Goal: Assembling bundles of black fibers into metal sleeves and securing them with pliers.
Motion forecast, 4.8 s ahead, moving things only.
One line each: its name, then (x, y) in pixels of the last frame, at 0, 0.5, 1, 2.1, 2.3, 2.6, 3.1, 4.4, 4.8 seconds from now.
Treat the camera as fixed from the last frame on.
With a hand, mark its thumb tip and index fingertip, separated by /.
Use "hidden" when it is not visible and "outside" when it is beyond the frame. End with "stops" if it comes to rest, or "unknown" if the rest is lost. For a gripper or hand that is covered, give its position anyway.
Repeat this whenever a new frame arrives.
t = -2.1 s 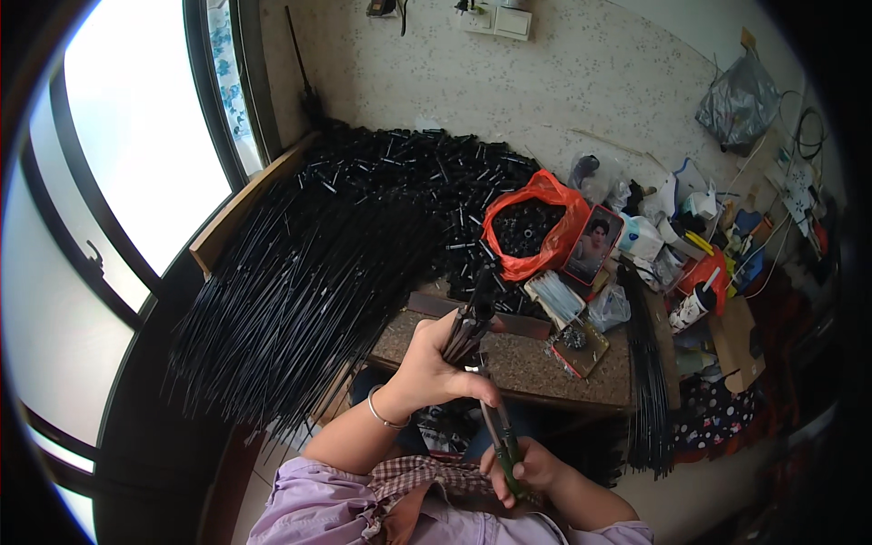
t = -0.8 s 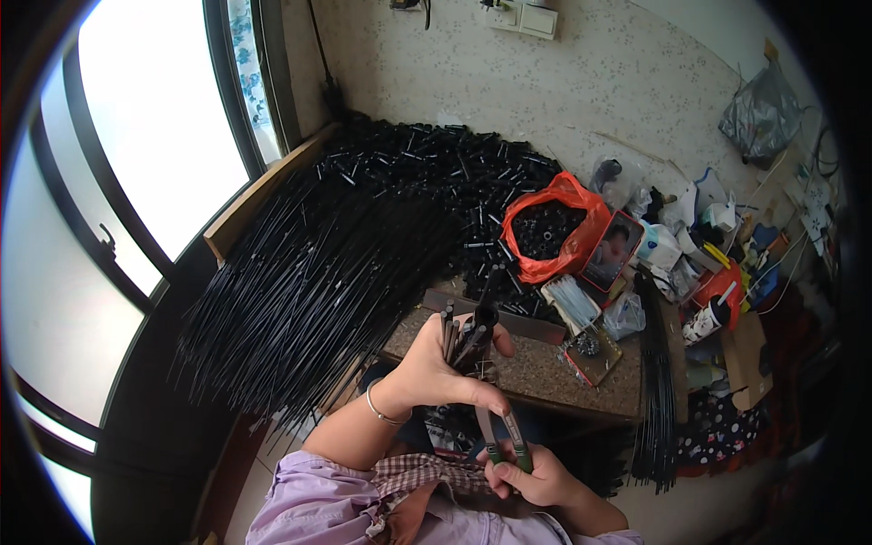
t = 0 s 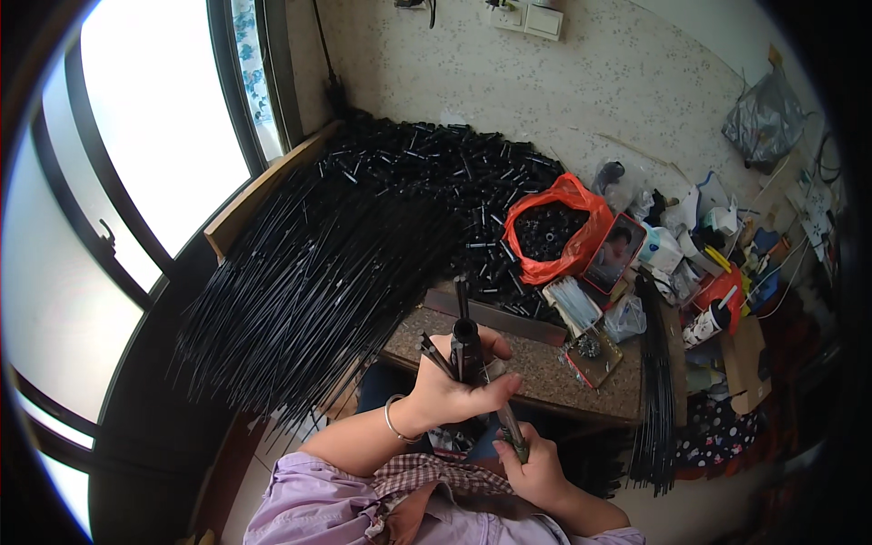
bundle of black ribs with sleeve: (463, 354) (440, 336) (445, 325) (476, 338) (486, 346) (477, 343) (479, 339) (472, 352) (490, 360)
green-handled pliers: (507, 416) (556, 380) (513, 383) (524, 409) (509, 428) (517, 428) (508, 416) (562, 344) (620, 334)
left hand: (516, 389)/(506, 354) (475, 375)/(465, 351) (461, 363)/(463, 348) (510, 406)/(504, 349) (520, 419)/(515, 363) (501, 414)/(500, 353) (512, 400)/(504, 349) (514, 387)/(506, 350) (523, 394)/(520, 363)
right hand: (496, 445)/(504, 439) (554, 446)/(554, 419) (561, 428)/(562, 412) (529, 442)/(531, 428) (498, 479)/(488, 462) (527, 463)/(513, 458) (499, 445)/(494, 439) (579, 359)/(585, 350) (594, 351)/(603, 346)

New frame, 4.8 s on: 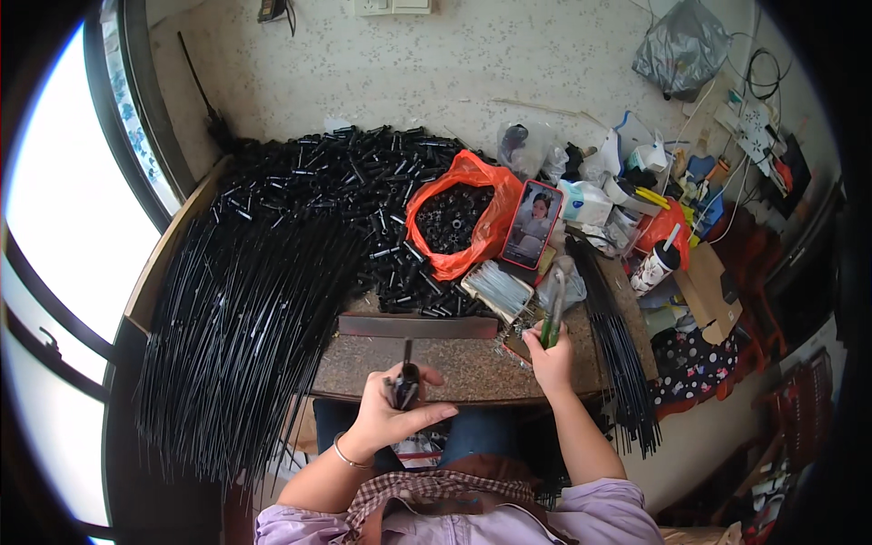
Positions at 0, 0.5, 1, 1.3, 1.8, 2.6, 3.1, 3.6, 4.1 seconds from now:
bundle of black ribs with sleeve: (403, 386) (446, 408) (434, 414) (447, 406) (371, 401) (391, 394) (355, 399) (339, 395) (326, 415)
green-handled pliers: (555, 308) (558, 368) (566, 378) (551, 444) (488, 367) (468, 434) (442, 439) (492, 373) (490, 363)
left hand: (450, 412)/(437, 381) (491, 441)/(470, 370) (487, 454)/(459, 369) (485, 434)/(442, 359) (421, 442)/(417, 360) (425, 416)/(409, 397) (420, 431)/(398, 399) (386, 400)/(368, 388) (160, 370)/(190, 385)
right hand: (530, 333)/(539, 326) (465, 427)/(486, 402) (460, 429)/(484, 408) (462, 423)/(482, 415) (474, 431)/(463, 421) (483, 466)/(479, 455) (452, 469)/(443, 431) (503, 400)/(522, 384) (504, 402)/(520, 363)

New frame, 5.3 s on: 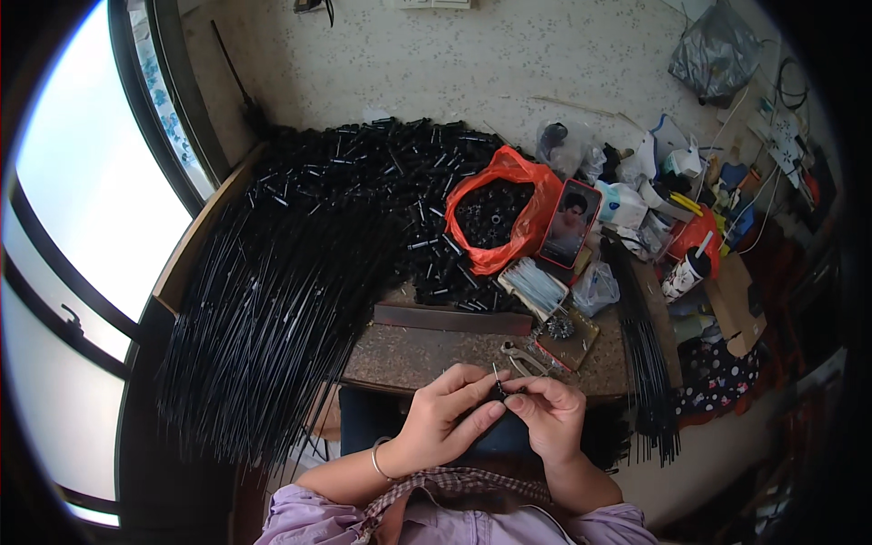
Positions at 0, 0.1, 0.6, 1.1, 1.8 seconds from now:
bundle of black ribs with sleeve: (488, 399) (482, 407) (494, 387) (530, 380) (483, 404)
thin metal wire: (496, 373) (493, 366) (523, 363) (560, 345) hidden
left hand: (500, 408)/(501, 376) (499, 405)/(510, 374) (515, 366)/(516, 358) (494, 233)/(493, 233) (484, 370)/(491, 360)
right hand: (512, 399)/(510, 386) (505, 397)/(504, 381) (526, 376)/(525, 360) (565, 353)/(561, 344) (519, 384)/(507, 377)

